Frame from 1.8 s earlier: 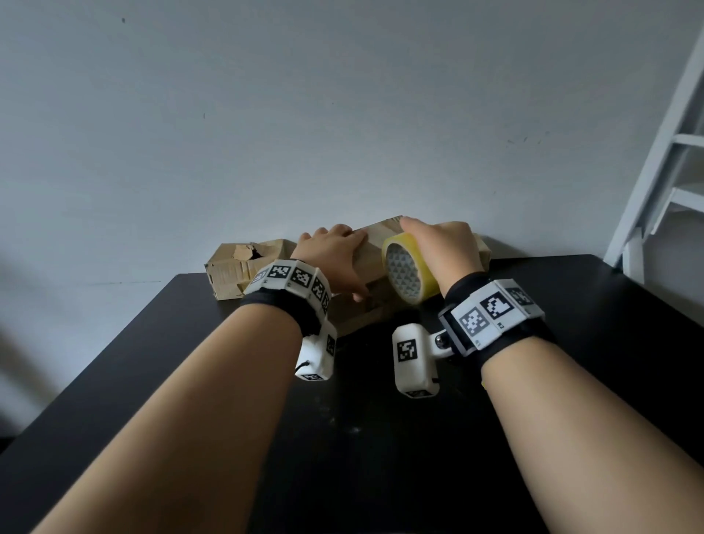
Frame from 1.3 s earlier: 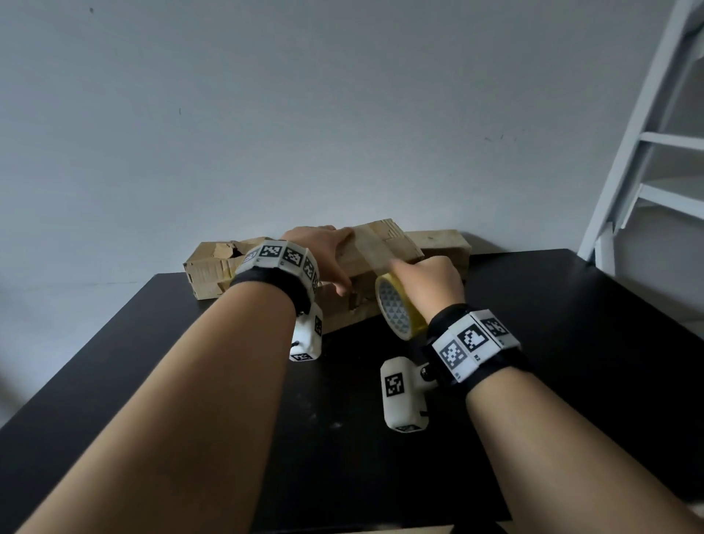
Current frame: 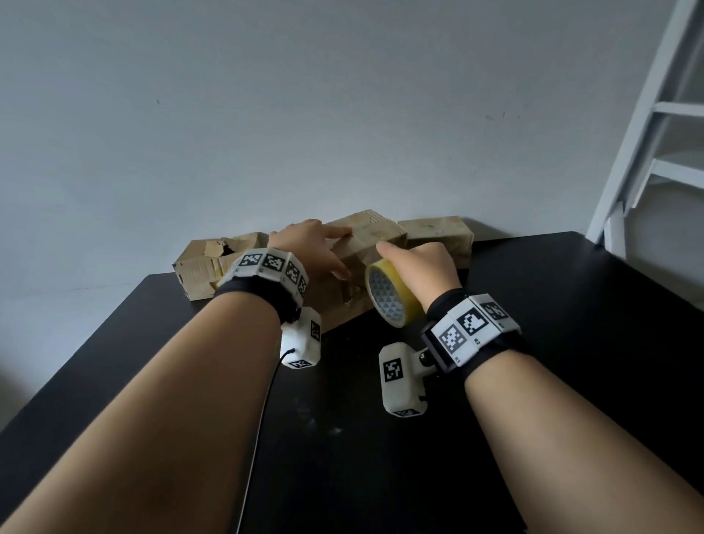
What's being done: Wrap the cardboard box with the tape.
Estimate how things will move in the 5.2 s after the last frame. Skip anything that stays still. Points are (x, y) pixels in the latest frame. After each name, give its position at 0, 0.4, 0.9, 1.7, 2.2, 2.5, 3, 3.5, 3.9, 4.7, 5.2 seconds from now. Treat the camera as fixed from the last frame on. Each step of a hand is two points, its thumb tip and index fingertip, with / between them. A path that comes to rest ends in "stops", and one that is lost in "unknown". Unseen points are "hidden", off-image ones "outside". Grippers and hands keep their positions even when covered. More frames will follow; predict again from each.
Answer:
large flat cardboard box: (352, 264) (362, 258) (369, 259) (356, 256) (356, 278) (355, 282) (352, 287) (346, 287) (344, 288) (356, 288) (355, 274)
yellowish roll of packing tape: (393, 293) (400, 248) (412, 294) (419, 308) (422, 315) (409, 314) (400, 315) (400, 317) (400, 318) (401, 263) (404, 285)
left hand: (357, 279)/(353, 229) (364, 239)/(354, 209) (356, 242)/(349, 218) (341, 233)/(331, 225) (340, 245)/(328, 261) (330, 247)/(307, 261) (360, 271)/(351, 251) (362, 267)/(367, 248) (372, 270)/(371, 261) (360, 263)/(356, 248) (351, 246)/(345, 241)
right hand: (382, 242)/(398, 268) (401, 198)/(419, 231) (402, 242)/(429, 276) (412, 260)/(444, 292) (413, 267)/(411, 255) (401, 267)/(393, 260) (393, 269)/(384, 258) (394, 271)/(385, 263) (390, 271)/(383, 264) (401, 216)/(410, 237) (398, 245)/(401, 260)

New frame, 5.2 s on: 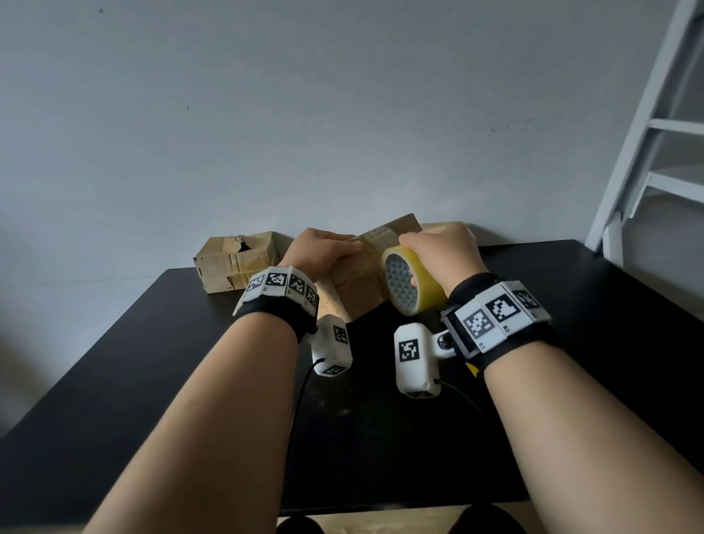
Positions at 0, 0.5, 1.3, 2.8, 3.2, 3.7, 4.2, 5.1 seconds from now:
large flat cardboard box: (365, 270) (361, 259) (355, 258) (362, 270) (357, 270) (352, 265) (350, 266) (340, 269)
yellowish roll of packing tape: (410, 280) (404, 288) (384, 300) (404, 314) (398, 274) (398, 284) (401, 320) (376, 306)
left hand: (362, 243)/(357, 239) (346, 230)/(343, 238) (340, 228)/(350, 212) (365, 274)/(368, 237) (354, 251)/(358, 228) (337, 242)/(336, 224) (328, 238)/(323, 226) (338, 256)/(342, 241)
right hand: (406, 243)/(408, 256) (403, 242)/(398, 230) (376, 259)/(366, 252) (393, 269)/(387, 258) (399, 234)/(392, 229) (395, 249)/(390, 238) (386, 280)/(378, 271) (362, 265)/(354, 260)

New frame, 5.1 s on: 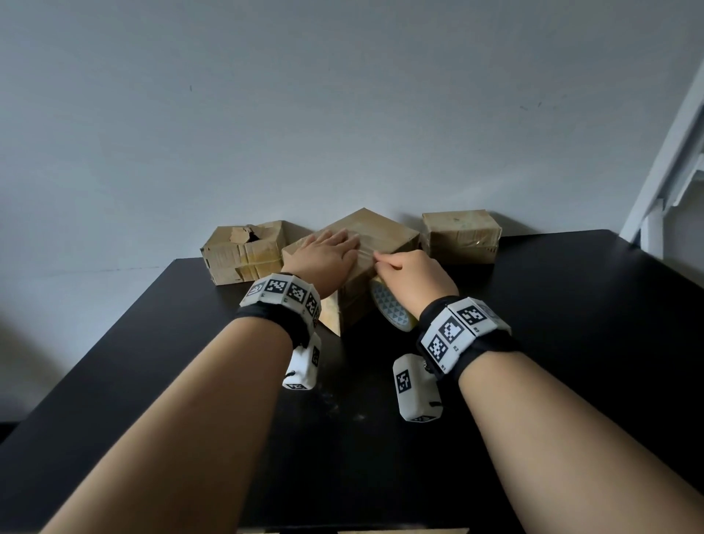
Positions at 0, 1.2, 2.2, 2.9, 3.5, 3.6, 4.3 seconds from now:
large flat cardboard box: (354, 262) (352, 283) (363, 257) (356, 256) (347, 259) (347, 260) (340, 269)
yellowish roll of packing tape: (393, 303) (394, 239) (423, 319) (390, 306) (382, 301) (381, 298) (377, 262)
left hand: (353, 248)/(356, 232) (351, 253)/(347, 268) (333, 229)/(337, 235) (342, 238)/(349, 216) (356, 269)/(343, 222) (345, 282)/(342, 222) (335, 245)/(332, 218)
right hand: (378, 258)/(369, 252) (391, 189)/(389, 198) (399, 269)/(384, 261) (367, 260)/(361, 246) (367, 253)/(355, 240) (368, 253)/(356, 240) (371, 215)/(362, 212)

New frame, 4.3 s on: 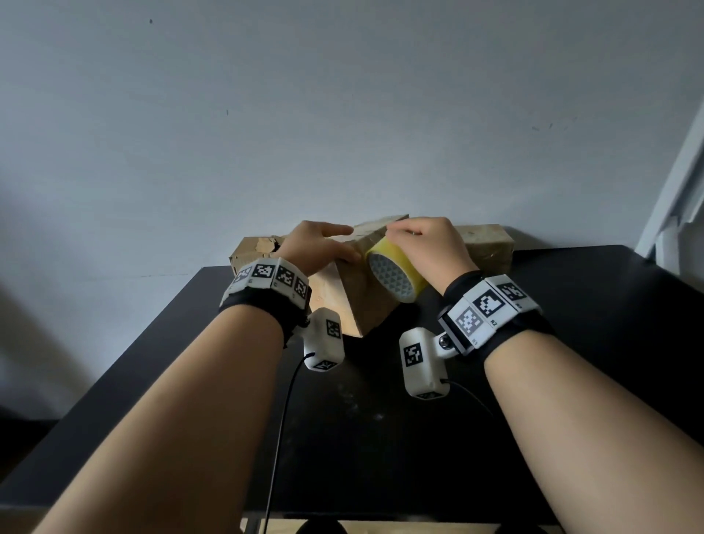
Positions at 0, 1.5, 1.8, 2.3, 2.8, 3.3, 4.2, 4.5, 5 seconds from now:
large flat cardboard box: (361, 277) (359, 268) (352, 266) (349, 267) (351, 267) (347, 266) (361, 281) (360, 284) (343, 281)
yellowish roll of packing tape: (396, 271) (421, 316) (404, 317) (390, 313) (393, 317) (384, 311) (403, 329) (418, 330) (417, 310)
left hand: (357, 255)/(354, 230) (328, 244)/(326, 230) (316, 241)/(313, 229) (332, 254)/(337, 231) (354, 266)/(360, 248) (347, 313)/(352, 248) (367, 292)/(372, 261) (367, 284)/(370, 260) (367, 267)/(351, 260)
right hand: (392, 227)/(383, 225) (394, 274)/(386, 272) (379, 279)/(373, 277) (372, 277)/(366, 275) (375, 279)/(368, 276) (368, 273)/(362, 266) (404, 286)/(405, 294) (402, 285)/(413, 300) (411, 274)/(406, 283)

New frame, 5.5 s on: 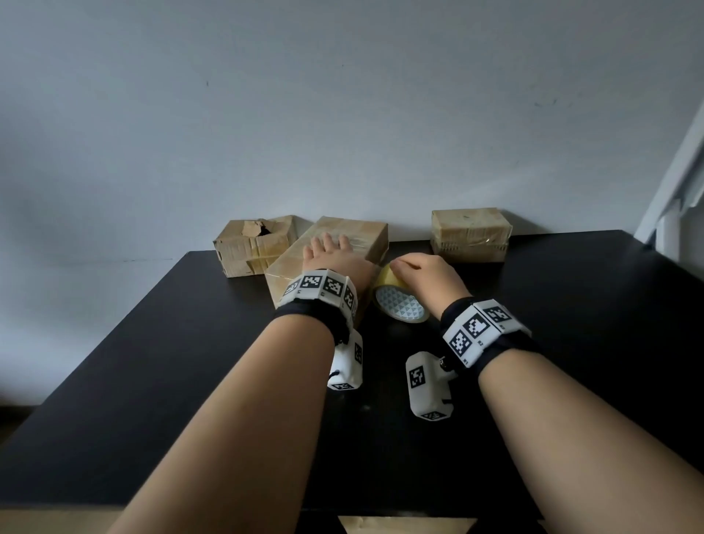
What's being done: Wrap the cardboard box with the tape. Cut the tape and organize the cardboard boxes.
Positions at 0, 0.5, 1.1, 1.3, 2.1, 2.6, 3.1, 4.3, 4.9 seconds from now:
large flat cardboard box: (328, 264) (310, 273) (313, 279) stops
yellowish roll of packing tape: (400, 294) (394, 297) (394, 297) (394, 297) (394, 297) (394, 297) (394, 297) (385, 304) (395, 280)
yellow and black utility knife: hidden hidden (492, 344) (488, 339) (387, 315) (378, 317) (434, 270) hidden hidden
left hand: (372, 261)/(337, 233) (360, 256)/(330, 235) (407, 284)/(400, 265) (401, 280)/(392, 258) (345, 263)/(354, 254) (343, 263)/(354, 253) (356, 266)/(356, 266) (352, 280)/(347, 267) (356, 279)/(348, 259)
right hand: (393, 260)/(387, 268) (430, 274)/(437, 261) (480, 352)/(495, 319) (478, 332)/(486, 322) (387, 293)/(376, 292) (379, 304)/(370, 311) (435, 279)/(432, 263) (391, 270)/(389, 281) (419, 270)/(407, 265)

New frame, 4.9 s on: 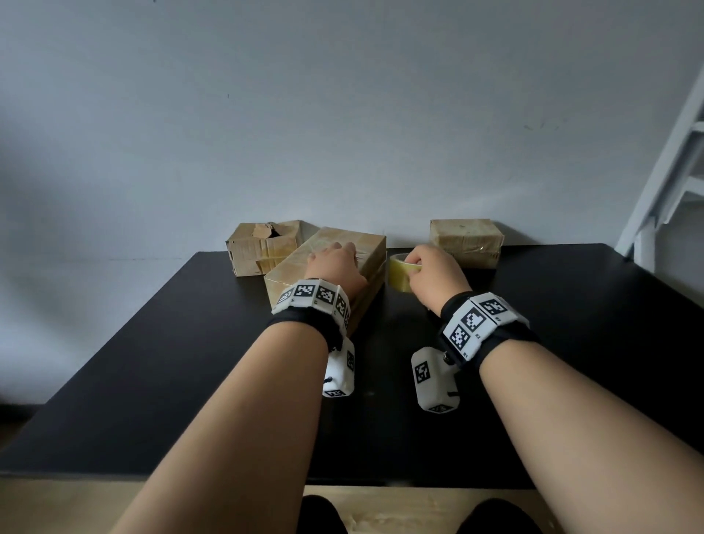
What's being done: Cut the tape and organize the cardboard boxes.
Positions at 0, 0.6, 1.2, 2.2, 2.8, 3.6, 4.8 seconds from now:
large flat cardboard box: (328, 273) (318, 272) (318, 272) (318, 272) (318, 272) (318, 272) (341, 293)
yellowish roll of packing tape: (403, 273) (418, 260) (423, 263) (433, 269) (437, 268) (436, 267) hidden
left hand: (362, 278)/(354, 260) (389, 254)/(401, 252) (391, 239)/(395, 241) (396, 247)/(391, 244) (401, 245)/(403, 242) (398, 239)/(400, 238) (339, 307)/(332, 260)
right hand: (420, 271)/(409, 267) (423, 252)/(418, 250) (422, 255)/(419, 252) (425, 253)/(423, 254) (427, 251)/(425, 255) (430, 261)/(424, 256) (406, 258)/(409, 257)

